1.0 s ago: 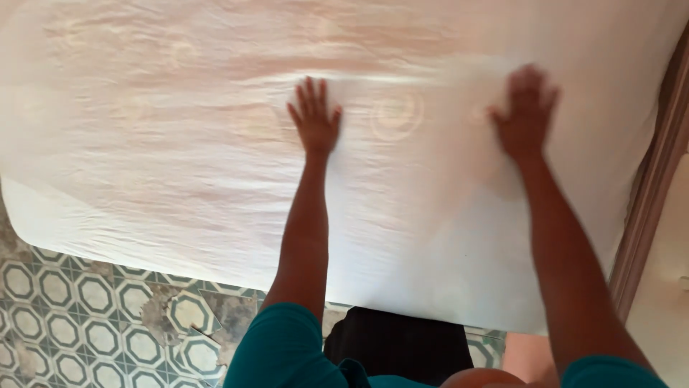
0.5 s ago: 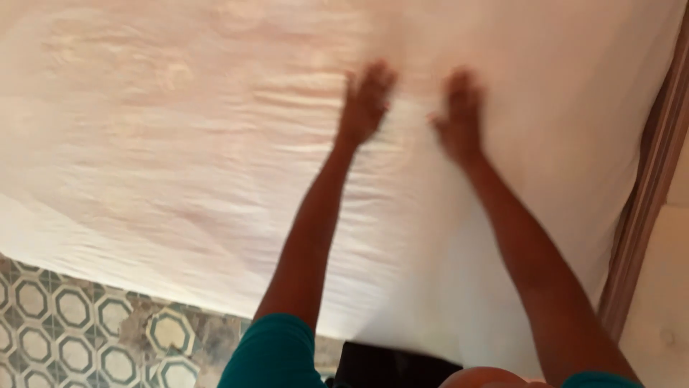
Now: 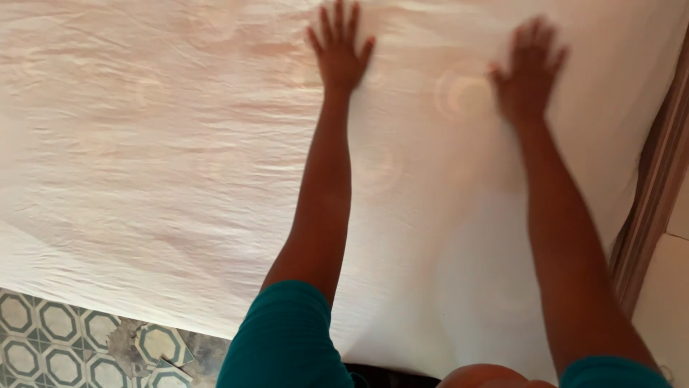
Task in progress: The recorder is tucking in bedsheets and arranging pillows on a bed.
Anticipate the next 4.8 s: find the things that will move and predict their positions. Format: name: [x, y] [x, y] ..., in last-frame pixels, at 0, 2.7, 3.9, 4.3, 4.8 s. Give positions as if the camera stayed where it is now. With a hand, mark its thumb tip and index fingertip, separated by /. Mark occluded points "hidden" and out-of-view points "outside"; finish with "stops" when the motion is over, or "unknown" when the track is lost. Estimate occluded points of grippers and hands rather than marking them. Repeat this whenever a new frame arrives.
left hand: [374, 40]/[358, 8] [377, 14]/outside [382, 125]/[373, 91] [261, 78]/[234, 51] [383, 270]/[378, 241]

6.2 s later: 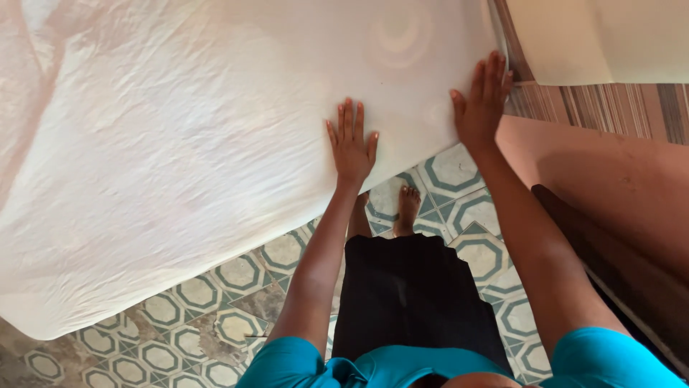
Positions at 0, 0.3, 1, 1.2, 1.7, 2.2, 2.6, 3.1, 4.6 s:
left hand: [375, 131]/[358, 103] [372, 111]/[353, 85] [368, 109]/[351, 84] [367, 108]/[352, 83] [421, 69]/[418, 36] [481, 2]/outside [474, 34]/outside [344, 113]/[322, 82] outside
right hand: [450, 89]/[475, 58] [374, 104]/[371, 63] [382, 123]/[381, 88] [404, 178]/[398, 143] [469, 112]/[485, 85] [479, 44]/[499, 20] [475, 35]/[492, 13] [396, 110]/[423, 75] [245, 252]/[225, 166]

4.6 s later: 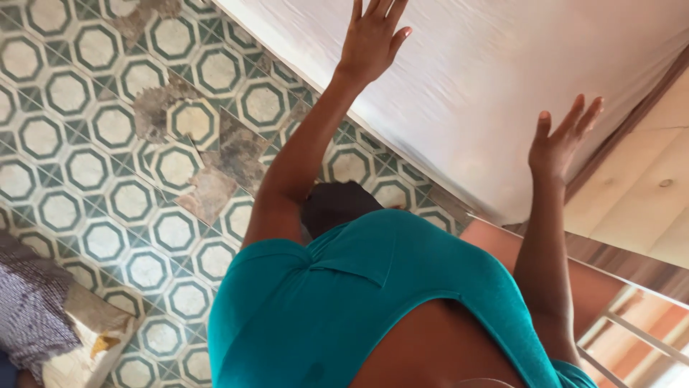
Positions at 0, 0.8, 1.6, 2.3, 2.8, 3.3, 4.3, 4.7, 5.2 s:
left hand: [409, 26]/outside outside outside outside outside outside outside outside outside
right hand: [544, 113]/[581, 97] [389, 32]/[423, 12] outside outside outside outside outside outside outside

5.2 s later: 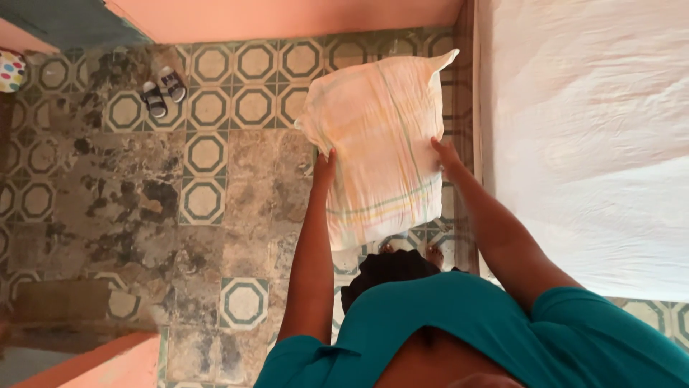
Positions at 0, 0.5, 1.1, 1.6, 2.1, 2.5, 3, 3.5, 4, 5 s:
cream pillow with green and yellow stripes: [379, 149] [376, 153] [389, 147] [437, 155] [535, 220] [642, 278] outside outside outside outside
left hand: [334, 149]/[329, 145] [333, 145]/[328, 148] [346, 147]/[341, 142] [393, 167]/[385, 156] [497, 233]/[485, 213] [619, 283]/[603, 253] outside outside outside outside
right hand: [432, 138]/[428, 147] [425, 134]/[423, 140] [461, 140]/[457, 137] [538, 178]/[528, 169] [677, 293]/[659, 276] outside outside outside outside outside

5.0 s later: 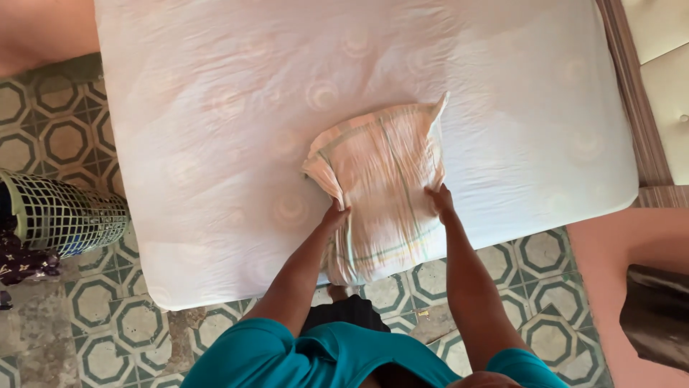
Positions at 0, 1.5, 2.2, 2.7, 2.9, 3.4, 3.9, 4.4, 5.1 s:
cream pillow with green and yellow stripes: [382, 192] [363, 222] stops
left hand: [351, 206]/[336, 190] [245, 290]/[210, 266] outside outside outside outside outside outside outside
right hand: [426, 187]/[431, 182] [328, 236]/[344, 212] [130, 349]/[121, 325] [5, 354]/outside outside outside outside outside outside

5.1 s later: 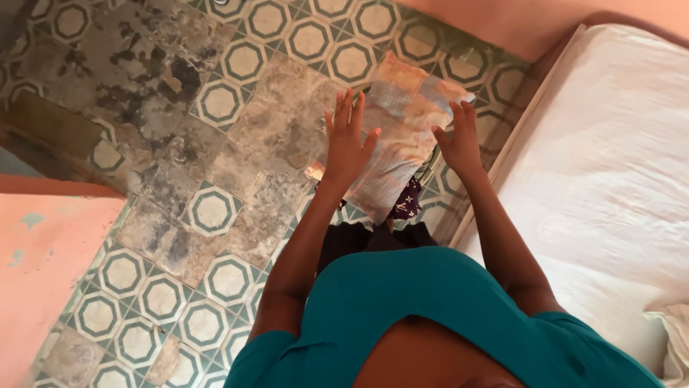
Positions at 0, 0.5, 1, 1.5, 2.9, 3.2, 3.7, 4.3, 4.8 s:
orange and grey patchwork pillow: [393, 135] [390, 126] [383, 138] [379, 136] [473, 139] [494, 184] [538, 285] [561, 289] [562, 277]
left hand: [377, 129]/[360, 93] [360, 112]/[350, 98] [356, 116]/[350, 118] [351, 108]/[351, 119] [452, 92]/[445, 91] [481, 133]/[474, 126] [515, 234]/[513, 230] [524, 245]/[518, 240] [525, 247]/[517, 243]
right hand: [434, 129]/[452, 103] [413, 141]/[427, 133] [408, 146]/[419, 153] [403, 137]/[409, 146] [500, 170]/[505, 174] [518, 224]/[525, 227] [558, 339]/[571, 341] [594, 343]/[610, 348] [608, 324]/[619, 324]

